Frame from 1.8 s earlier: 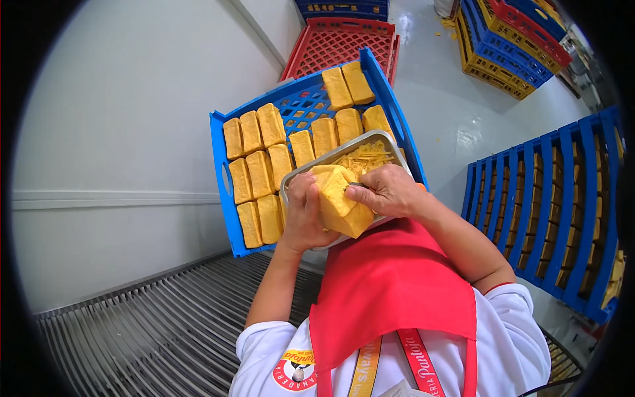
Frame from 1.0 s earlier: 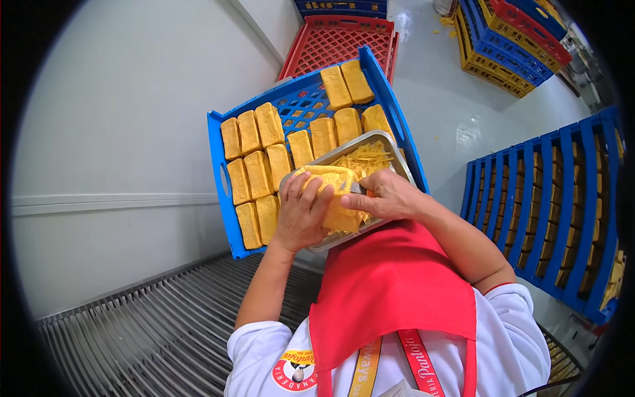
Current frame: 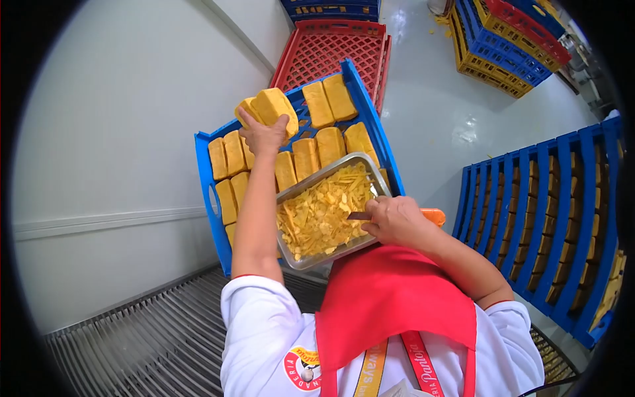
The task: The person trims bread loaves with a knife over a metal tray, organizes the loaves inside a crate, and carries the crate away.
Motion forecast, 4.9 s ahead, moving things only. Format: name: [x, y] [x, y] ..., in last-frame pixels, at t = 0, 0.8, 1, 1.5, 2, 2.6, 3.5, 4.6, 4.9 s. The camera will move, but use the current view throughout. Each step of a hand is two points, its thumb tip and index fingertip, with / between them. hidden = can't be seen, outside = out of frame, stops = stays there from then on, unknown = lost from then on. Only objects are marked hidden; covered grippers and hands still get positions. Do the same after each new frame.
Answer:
pair of yellow bread loaves: [268, 113] [280, 132] stops
pair of yellow bread loaves: [329, 101] [329, 95] [328, 97] [316, 213] [301, 236] [287, 215] [289, 215] [285, 216] [292, 223]
orange-handled knife: [399, 216] [428, 207] [426, 205] [373, 195] [350, 214] [352, 224] [350, 224] [351, 228] [362, 223]
left hand: [286, 119]/[240, 109] [352, 101]/[307, 82] [347, 99]/[298, 82] [331, 240]/[281, 180] [319, 259]/[273, 205] [303, 240]/[252, 191] [308, 228]/[253, 197] [306, 229]/[285, 213] [304, 238]/[264, 205]
right hand: [365, 226]/[376, 214] [396, 217]/[406, 209] [394, 202]/[401, 204] [340, 187]/[358, 194] [314, 214]/[336, 217] [321, 223]/[342, 228] [318, 223]/[334, 226] [313, 233]/[335, 244] [334, 216]/[349, 225]

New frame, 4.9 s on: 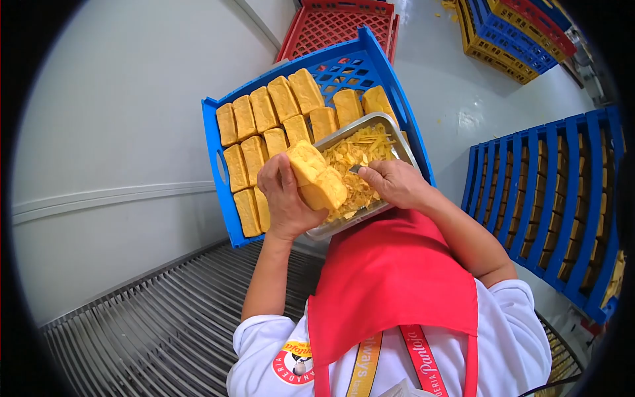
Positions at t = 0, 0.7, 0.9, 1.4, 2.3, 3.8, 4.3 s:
pair of yellow bread loaves: [316, 177] [321, 177] [309, 173] [310, 170] [315, 178] [310, 165] [312, 163]
orange-handled knife: [389, 180] [389, 175] [382, 182] [369, 187] [381, 173] [382, 168] [387, 176]
left hand: [326, 197]/[288, 153] [326, 201]/[297, 152] [327, 197]/[277, 149] [346, 185]/[266, 166] [284, 164]/[320, 155] [299, 159]/[313, 148] [281, 157]/[306, 146]
right hand: [361, 171]/[373, 184] [360, 164]/[371, 181] [352, 175]/[363, 188] [330, 194]/[354, 195] [344, 177]/[360, 176] [331, 199]/[362, 169] [338, 214]/[357, 190]

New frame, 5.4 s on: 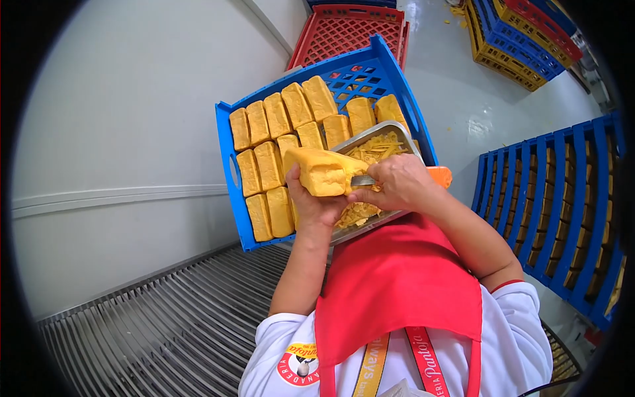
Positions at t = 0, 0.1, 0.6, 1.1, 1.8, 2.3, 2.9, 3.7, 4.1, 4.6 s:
pair of yellow bread loaves: [325, 172] [334, 177] [347, 183] [325, 169] [319, 173] [316, 177] [305, 162] [355, 73] [356, 82] [356, 82]
orange-handled knife: [401, 179] [399, 172] [395, 164] [405, 175] [395, 181] [395, 175] [406, 188] [468, 170] [442, 162] [439, 183]
metal tray of bread trimmings: [359, 182] [359, 182] [359, 182] [359, 182] [359, 182] [359, 182] [359, 182] [371, 173] [367, 181] [349, 180]
left hand: [288, 165]/[320, 150] [298, 159]/[336, 151] [319, 153]/[358, 154] [287, 154]/[326, 147] [282, 170]/[315, 149] [281, 181]/[307, 158] [272, 166]/[297, 145] [380, 79]/[344, 65] [343, 122]/[319, 102] [292, 187]/[288, 178]
right hand: [358, 202]/[386, 183] [361, 198]/[385, 179] [359, 185]/[374, 180] [369, 180]/[389, 178] [364, 172]/[378, 177] [365, 168]/[389, 184] [371, 190]/[391, 191] [437, 168]/[449, 170] [419, 155]/[424, 152] [418, 178]/[419, 173]

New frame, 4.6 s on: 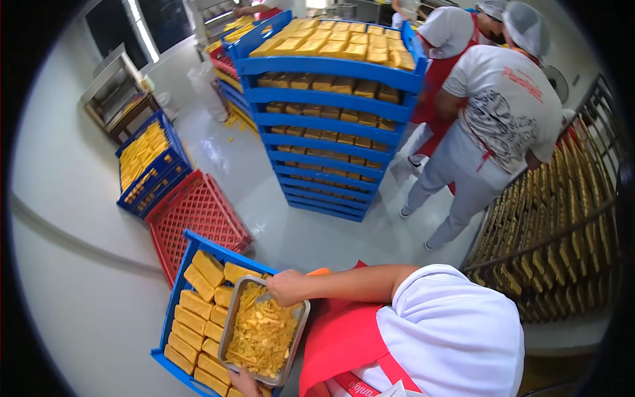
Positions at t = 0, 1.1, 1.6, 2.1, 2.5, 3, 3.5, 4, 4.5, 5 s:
orange-handled knife: [296, 283] hidden [376, 47] [375, 20] [407, 35] [430, 39] [395, 64] [334, 117] [248, 206] [246, 207]
metal tray of bread trimmings: [262, 331] hidden [246, 91] [309, 40] [334, 45] [339, 46] [320, 14] [198, 89] [213, 353] [205, 349]
blue crate of bread loaves: [332, 45] [332, 45] [332, 45] [332, 45] [332, 45] [348, 78] [319, 55] [221, 147] [231, 335] [219, 328]

